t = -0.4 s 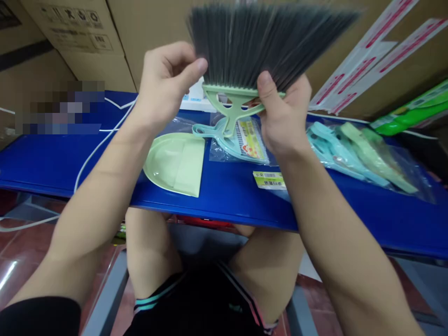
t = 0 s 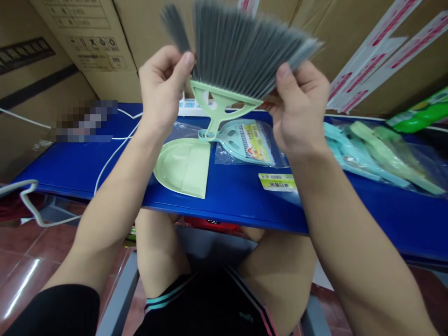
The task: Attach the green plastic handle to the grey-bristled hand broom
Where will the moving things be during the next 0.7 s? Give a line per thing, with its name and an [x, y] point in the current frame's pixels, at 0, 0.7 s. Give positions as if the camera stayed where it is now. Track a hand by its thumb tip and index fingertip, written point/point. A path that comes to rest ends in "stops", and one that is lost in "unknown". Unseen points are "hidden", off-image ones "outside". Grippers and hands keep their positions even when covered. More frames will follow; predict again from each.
left hand: [194, 49]/[177, 81] [199, 64]/[185, 84]
right hand: [275, 72]/[257, 76] [285, 65]/[289, 90]

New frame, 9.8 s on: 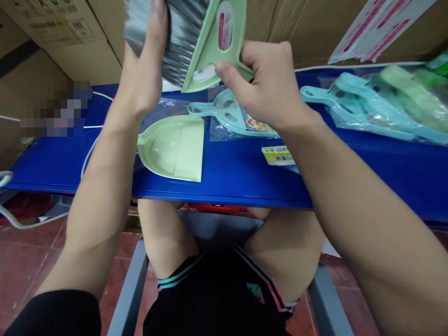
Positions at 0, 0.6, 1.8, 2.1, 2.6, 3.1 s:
right hand: [214, 67]/[242, 81] [209, 73]/[237, 86] [208, 72]/[236, 88] [210, 71]/[239, 87] stops

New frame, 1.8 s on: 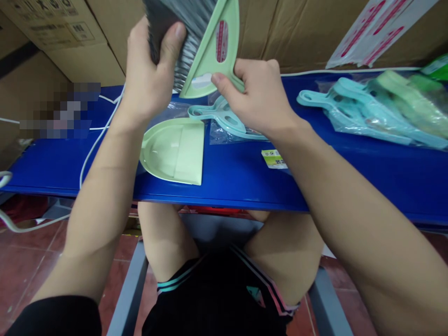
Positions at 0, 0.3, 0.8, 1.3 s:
left hand: [185, 29]/[186, 24] [175, 24]/[173, 16] [174, 19]/[168, 14] [175, 23]/[173, 9]

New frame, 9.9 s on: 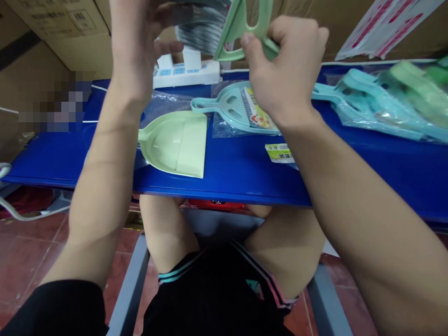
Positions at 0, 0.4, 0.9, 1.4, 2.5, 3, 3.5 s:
green hand broom with grey bristles: [224, 21] [227, 20] [229, 18] [231, 16] [226, 13] outside [143, 13]
right hand: [246, 45]/[275, 59] [249, 41]/[281, 53] [255, 33]/[290, 49] [260, 18]/[295, 43] [255, 5]/[274, 49] outside/[238, 45] [207, 230]/[212, 223]

